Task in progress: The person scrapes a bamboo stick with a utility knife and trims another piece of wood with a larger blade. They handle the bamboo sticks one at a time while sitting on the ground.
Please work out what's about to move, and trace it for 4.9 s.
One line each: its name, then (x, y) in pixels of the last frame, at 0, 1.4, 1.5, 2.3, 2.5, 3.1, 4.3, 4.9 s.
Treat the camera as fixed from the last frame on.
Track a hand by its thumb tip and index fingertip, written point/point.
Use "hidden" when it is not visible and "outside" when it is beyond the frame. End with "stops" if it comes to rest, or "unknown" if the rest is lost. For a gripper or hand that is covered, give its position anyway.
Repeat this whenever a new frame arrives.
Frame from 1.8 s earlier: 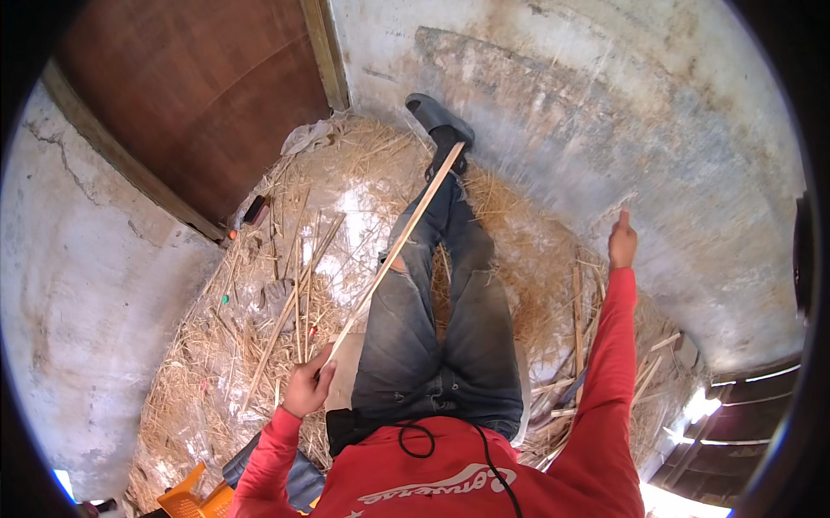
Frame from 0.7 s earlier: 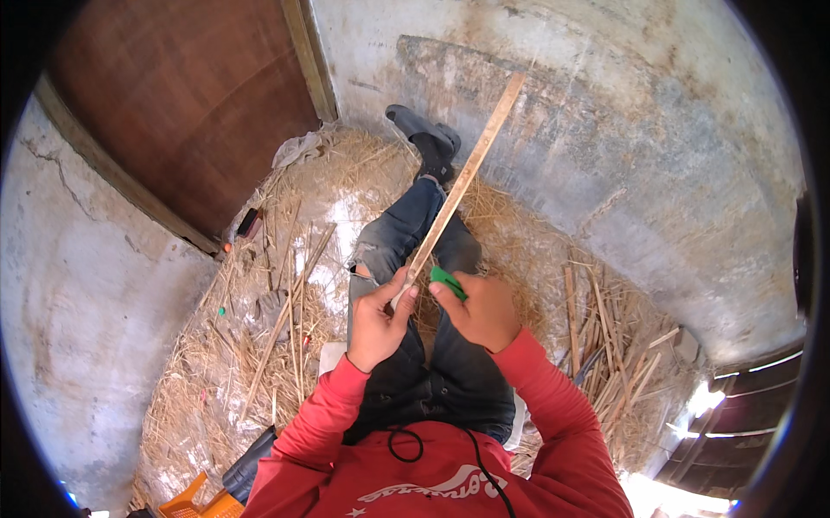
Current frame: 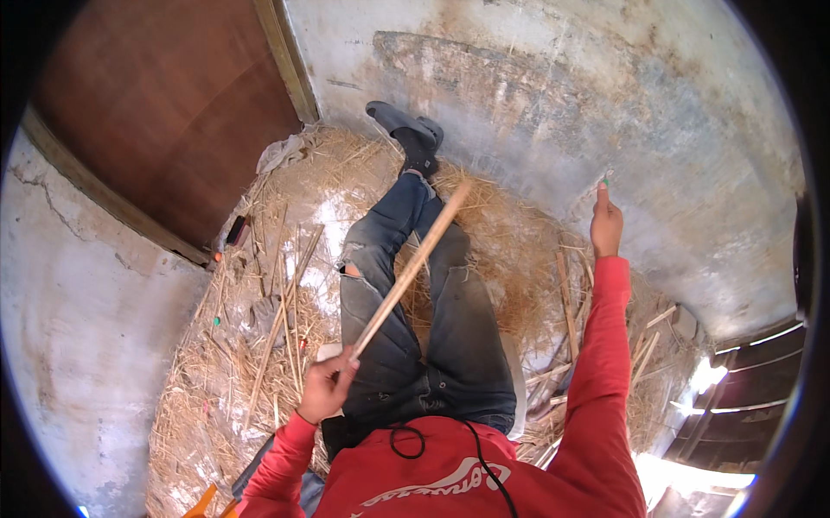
long thin bamboo stick: (410, 272) (428, 229) (430, 220) (454, 212) (448, 217) (444, 212) (408, 213) (425, 225)
green utility knife: (603, 185) (533, 207) (488, 232) (463, 224) (451, 239) (440, 253) (428, 279) (427, 253)
left hand: (358, 362)/(358, 347) (375, 325)/(383, 308) (382, 317)/(391, 300) (405, 310)/(413, 294) (409, 310)/(416, 292) (409, 308)/(416, 288) (387, 299)/(385, 279) (390, 313)/(395, 295)
right hand: (601, 185)/(595, 220) (532, 215)/(529, 225) (492, 237)/(495, 237) (461, 236)/(473, 246) (448, 248)/(462, 260) (434, 268)/(436, 269) (406, 294)/(416, 294) (404, 269)/(408, 265)

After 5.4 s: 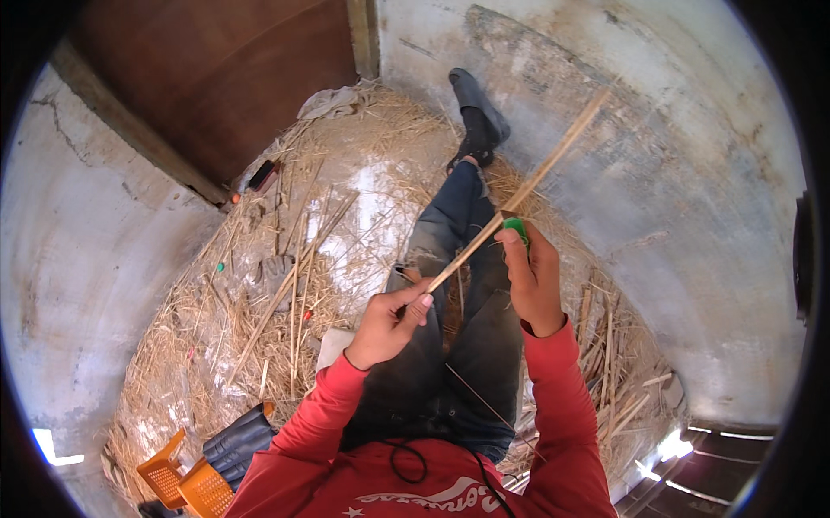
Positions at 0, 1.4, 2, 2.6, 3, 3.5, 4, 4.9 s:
long thin bamboo stick: (516, 199) (531, 215) (297, 257) (543, 270) (566, 247) (532, 213) (524, 208) (502, 210)
green utility knife: (515, 228) (502, 295) (483, 302) (586, 252) (603, 239) (476, 304) (481, 286) (479, 311)
left hand: (429, 301)/(434, 281) (427, 312)/(422, 287) (344, 226)/(357, 213) (413, 336)/(411, 305) (443, 349)/(459, 332) (439, 328)/(442, 306) (438, 329)/(444, 308) (423, 328)/(432, 307)
right hand: (504, 234)/(502, 242) (467, 300)/(476, 296) (455, 305)/(452, 290) (575, 234)/(555, 243) (597, 222)/(575, 229) (476, 308)/(496, 311) (475, 296)/(499, 297) (471, 322)/(492, 320)

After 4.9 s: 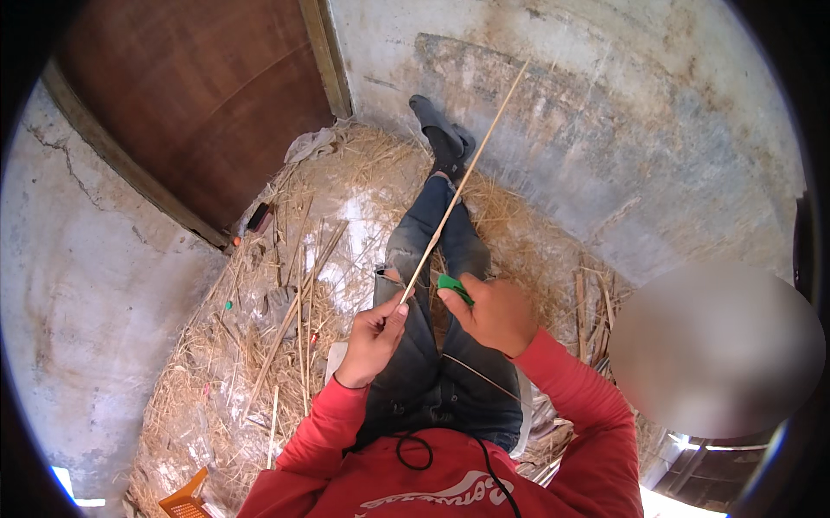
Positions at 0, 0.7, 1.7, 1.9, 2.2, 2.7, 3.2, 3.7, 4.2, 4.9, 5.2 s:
long thin bamboo stick: (456, 197) (478, 229) (453, 238) (462, 231) (454, 268) (434, 288) (417, 299) (385, 306) (454, 237) (461, 275) (466, 296)
green utility knife: (453, 286) (500, 227) (595, 215) (525, 247) (446, 313) (415, 327) (439, 289) (614, 234) (502, 249) (500, 244) (581, 220)
left hand: (406, 310)/(413, 293) (409, 343)/(409, 323) (373, 347)/(388, 345) (384, 336)/(400, 337) (387, 344)/(392, 353) (371, 360)/(368, 369) (339, 385)/(335, 392) (311, 393)/(309, 402) (379, 351)/(381, 367) (384, 368)/(380, 379) (358, 381)/(353, 391)
right hand: (445, 294)/(468, 294) (491, 230)/(507, 244) (590, 213)/(587, 226) (518, 253)/(522, 260) (439, 317)/(454, 325) (410, 332)/(425, 340) (434, 294)/(451, 301) (608, 228)/(603, 247) (495, 253)/(498, 258) (492, 247)/(501, 256) (581, 215)/(577, 235)

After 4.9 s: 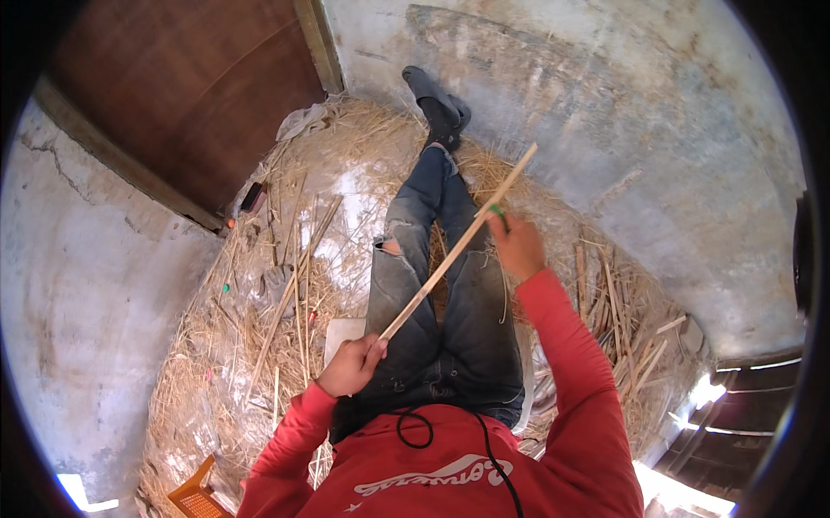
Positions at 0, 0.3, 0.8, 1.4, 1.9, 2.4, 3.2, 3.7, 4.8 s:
long thin bamboo stick: (459, 246) (465, 268) (441, 225) (440, 223) (454, 221) (465, 185) (472, 197) (533, 168) (597, 184)
green utility knife: (498, 214) (581, 190) (555, 222) (540, 234) (570, 256) (557, 238) (560, 256) (537, 264) (590, 259)
left hand: (382, 345)/(379, 356) (357, 359)/(352, 369) (351, 339)/(350, 355) (353, 337)/(351, 353) (360, 332)/(358, 347) (387, 311)/(389, 327) (392, 316)/(390, 331) (486, 287)/(471, 272) (548, 245)/(533, 256)
right hand: (490, 217)/(499, 227) (580, 186)/(577, 206) (547, 233)/(559, 234) (523, 239)/(530, 247) (569, 261)/(575, 254) (547, 240)/(562, 249) (547, 254)/(566, 268) (532, 272)/(544, 273) (583, 261)/(588, 264)

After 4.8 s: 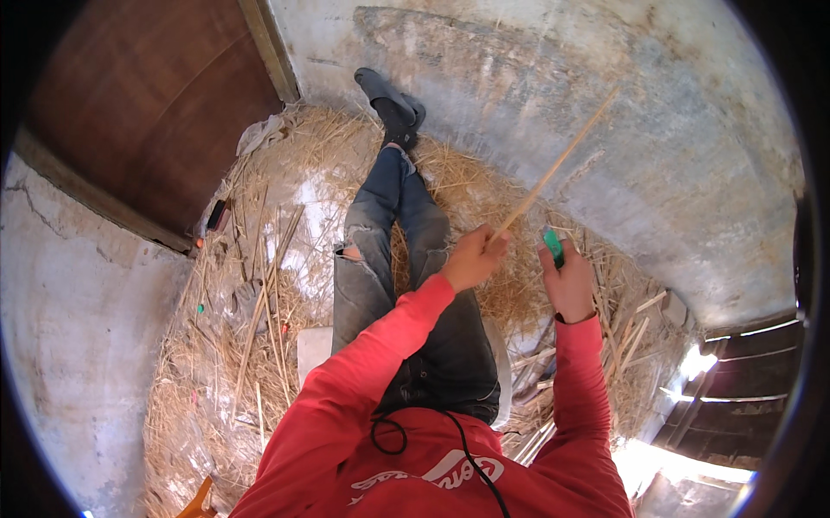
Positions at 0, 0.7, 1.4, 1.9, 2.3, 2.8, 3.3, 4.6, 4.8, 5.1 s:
long thin bamboo stick: (554, 168) (491, 166) (432, 168) (429, 176) (420, 202) (440, 184) (445, 190) (453, 210) (452, 202) (443, 216)
green utility knife: (552, 246) (509, 189) (402, 262) (402, 263) (502, 192) (412, 274) (415, 267) (429, 273) (412, 283) (454, 224)
left hand: (506, 236)/(493, 249) (383, 286)/(393, 306) (383, 279)/(383, 255) (382, 285)/(382, 266) (375, 305)/(379, 288) (391, 281)/(396, 263) (398, 289)/(401, 271) (391, 298)/(403, 289) (393, 296)/(404, 289) (389, 307)/(399, 303)
right hand: (545, 249)/(551, 252) (470, 185)/(466, 202) (396, 264)/(415, 258) (392, 272)/(410, 264) (491, 191)/(492, 205) (403, 283)/(424, 283) (412, 268)/(428, 265) (421, 280)/(437, 279) (403, 292)/(424, 293) (450, 222)/(457, 228)

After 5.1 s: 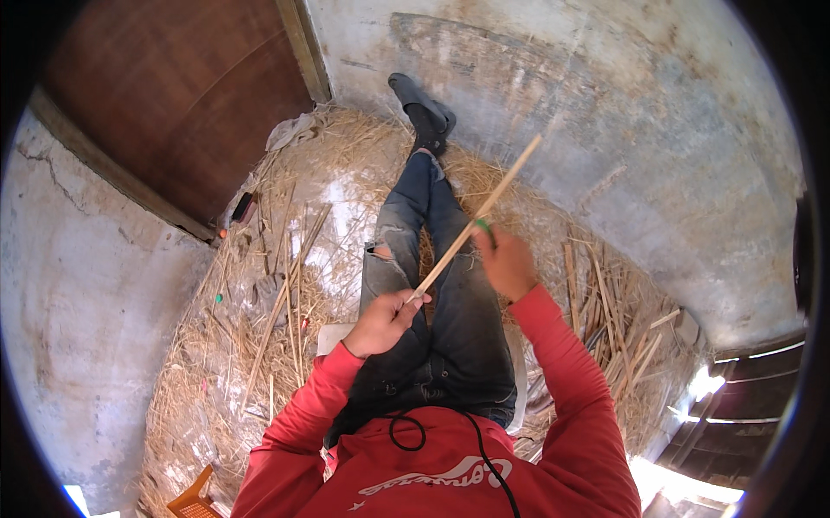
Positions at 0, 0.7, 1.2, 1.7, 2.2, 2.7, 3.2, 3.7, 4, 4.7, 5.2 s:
long thin bamboo stick: (476, 220) (475, 212) (479, 214) (477, 222) (483, 236) (447, 274) (477, 225) (479, 225) (486, 215) (497, 194) (496, 212)
green utility knife: (485, 229) (506, 234) (469, 252) (489, 231) (502, 236) (531, 260) (550, 276) (540, 269) (545, 260) (479, 257) (483, 243)
left hand: (419, 305)/(428, 302) (414, 294)/(416, 279) (417, 297)/(419, 280) (413, 300)/(416, 281) (416, 310)/(423, 292) (396, 327)/(405, 318) (411, 305)/(423, 299) (414, 305)/(426, 299) (422, 302)/(435, 297) (434, 289)/(443, 290) (429, 304)/(430, 307)
right hand: (482, 227)/(487, 233) (496, 236)/(504, 243) (451, 265)/(466, 272) (478, 233)/(485, 238) (487, 243)/(498, 247) (610, 271)/(610, 278) (540, 272)/(547, 279) (526, 280)/(546, 280) (520, 265)/(529, 267) (468, 260)/(473, 267) (479, 248)/(488, 254)

